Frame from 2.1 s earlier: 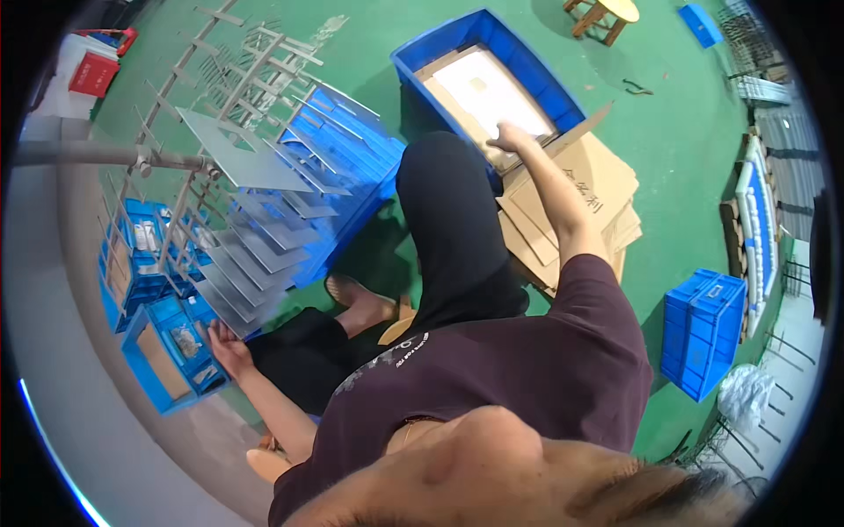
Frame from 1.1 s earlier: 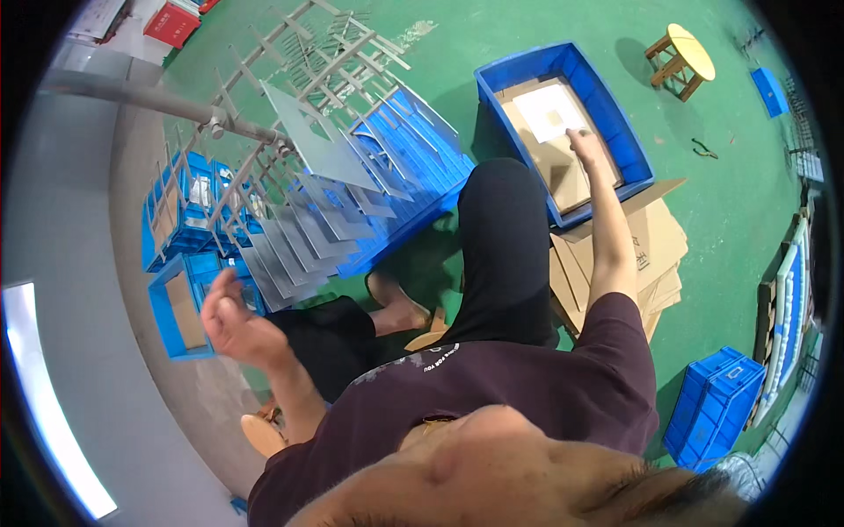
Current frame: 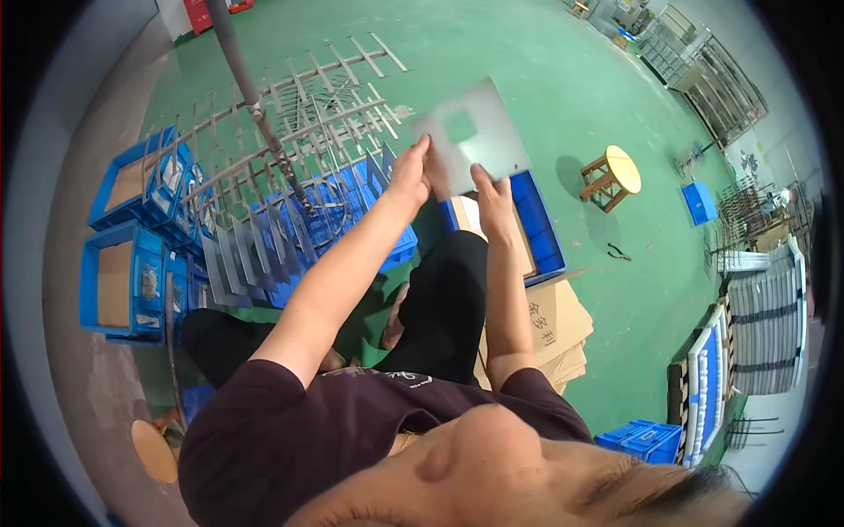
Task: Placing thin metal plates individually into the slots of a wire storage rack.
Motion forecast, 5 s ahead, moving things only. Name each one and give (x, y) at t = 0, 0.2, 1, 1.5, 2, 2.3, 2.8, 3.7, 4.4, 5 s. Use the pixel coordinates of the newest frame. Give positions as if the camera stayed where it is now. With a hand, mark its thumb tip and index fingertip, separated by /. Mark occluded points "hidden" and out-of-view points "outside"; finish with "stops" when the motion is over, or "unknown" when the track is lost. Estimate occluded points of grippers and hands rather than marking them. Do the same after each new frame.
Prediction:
gray metal plate with square cutout: (472, 136) (455, 128) (406, 110) (387, 110) (377, 110) (372, 110) (366, 111) (387, 118) (457, 113) (503, 116)
left hand: (421, 139)/(431, 145) (395, 118)/(404, 137) (355, 66)/(374, 99) (341, 71)/(363, 106) (326, 73)/(355, 104) (319, 75)/(351, 104) (314, 78)/(348, 107) (344, 81)/(368, 105) (419, 69)/(433, 93) (466, 66)/(468, 91)
right hand: (474, 173)/(473, 165) (460, 158)/(460, 158) (417, 140)/(423, 143) (406, 142)/(411, 140) (397, 142)/(403, 141) (393, 142)/(399, 141) (391, 143)/(396, 141) (406, 152)/(412, 150) (463, 149)/(468, 152) (503, 150)/(508, 154)

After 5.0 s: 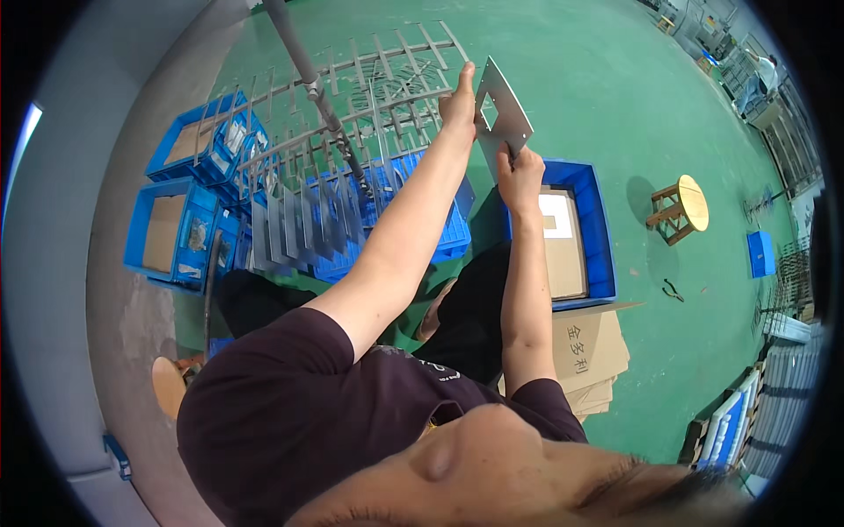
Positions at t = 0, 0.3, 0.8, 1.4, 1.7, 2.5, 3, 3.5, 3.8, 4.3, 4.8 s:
gray metal plate with square cutout: (502, 116) (462, 111) (453, 111) (449, 112) (448, 111) (438, 109) stops
left hand: (466, 67)/(467, 92) (427, 67)/(435, 92) (409, 70)/(420, 88) (412, 68)/(425, 88) (411, 68)/(422, 87) (413, 69)/(435, 94) (404, 74)/(424, 96) (405, 72)/(416, 97) (406, 74)/(420, 98) (406, 73)/(427, 95) (407, 68)/(429, 89)
right hand: (502, 150)/(507, 154) (472, 145)/(477, 149) (461, 146)/(466, 151) (460, 147)/(465, 151) (457, 147)/(464, 152) (453, 152)/(459, 140) (457, 156)/(463, 132) (469, 148)/(479, 120) stops

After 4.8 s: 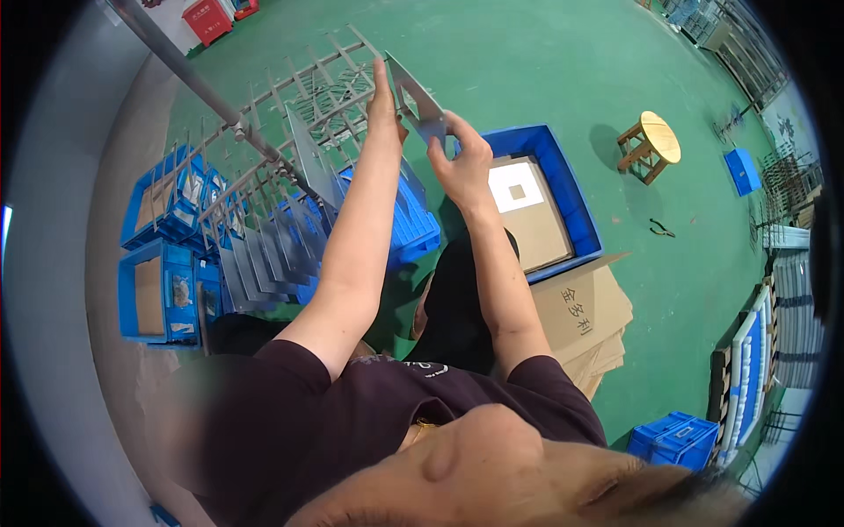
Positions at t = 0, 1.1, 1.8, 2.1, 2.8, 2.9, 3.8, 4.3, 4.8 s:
gray metal plate with square cutout: (415, 103) (374, 111) (398, 103) (411, 104) (514, 123) (552, 159) (541, 241) (509, 252) (509, 252)
left hand: (377, 63)/(404, 81) (390, 60)/(407, 84) (387, 59)/(404, 85) (392, 61)/(404, 94) (390, 62)/(394, 90) (391, 59)/(398, 89) (353, 248)/(361, 239) (255, 197)/(265, 193) (295, 101)/(327, 113)
right hand: (442, 138)/(458, 105) (435, 142)/(438, 144) (432, 139)/(433, 136) (437, 138)/(438, 135) (547, 141)/(541, 140) (570, 171)/(565, 168) (526, 236)/(514, 233) (507, 204)/(502, 197) (346, 193)/(344, 154)

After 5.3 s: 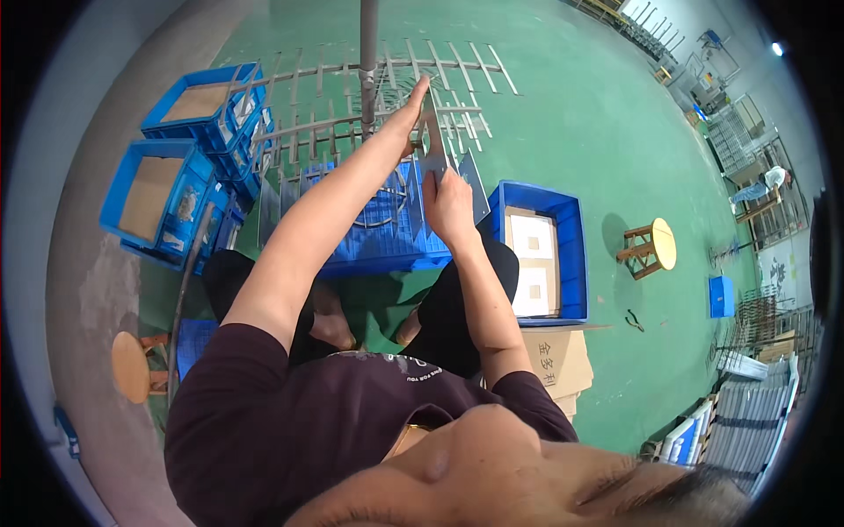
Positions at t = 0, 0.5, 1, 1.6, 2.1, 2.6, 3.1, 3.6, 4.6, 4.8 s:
gray metal plate with square cutout: (433, 134) (432, 136) (431, 137) (484, 162) (559, 284) (513, 267) (523, 264) (534, 281) stops
left hand: (427, 79)/(437, 110) (425, 82)/(432, 113) (423, 83)/(434, 116) (427, 81)/(421, 107) (405, 76)/(402, 112) (376, 140)/(384, 141) (187, 122)/(207, 127) (208, 93)/(227, 85) (193, 85)/(207, 84) (202, 89)/(210, 91)
right hand: (433, 182)/(439, 152) (427, 177)/(433, 183) (430, 177)/(431, 161) (481, 200)/(484, 180) (547, 284)/(548, 284) (522, 280)/(518, 276) (520, 283)/(527, 293) (525, 287)/(528, 277) (441, 343)/(448, 332) (460, 314)/(467, 308)

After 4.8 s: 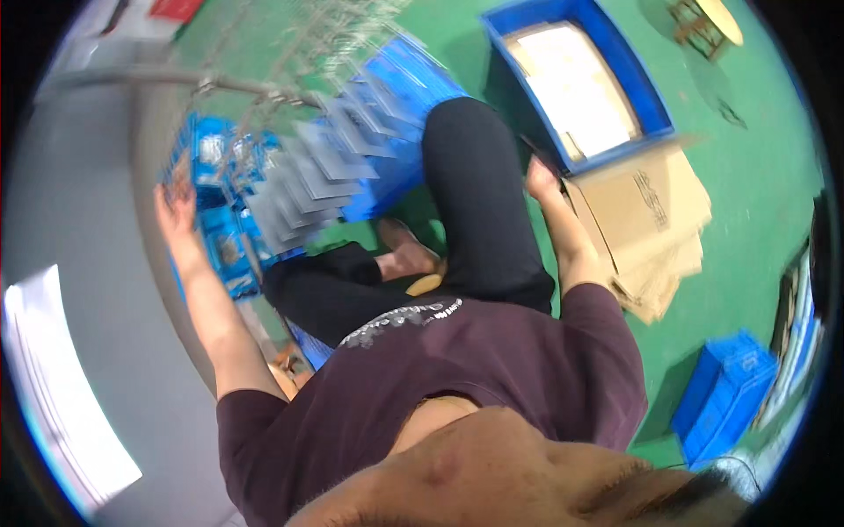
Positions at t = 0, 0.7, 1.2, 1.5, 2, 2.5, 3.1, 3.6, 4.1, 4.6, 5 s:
metal T-handle socket wrench: (541, 158) (558, 157) (545, 232) (345, 185) (343, 172) (386, 32) (368, 14) (417, 11) (345, 150) (339, 145) (327, 165)
left hand: (160, 192)/(168, 184) (163, 196)/(172, 185) (389, 256)/(405, 203) (392, 239)/(407, 246) (392, 210)/(390, 218) (213, 189)/(221, 188) (226, 172)/(237, 180) stops
right hand: (531, 172)/(536, 161) (550, 150)/(547, 151) (578, 54)/(551, 55) (374, 171)/(357, 153) (402, 251)/(375, 188) (441, 81)/(409, 65) (421, 41)/(396, 18) (467, 62)/(451, 30) (409, 179)/(391, 151) (397, 169)/(383, 149) (368, 199)/(354, 179)

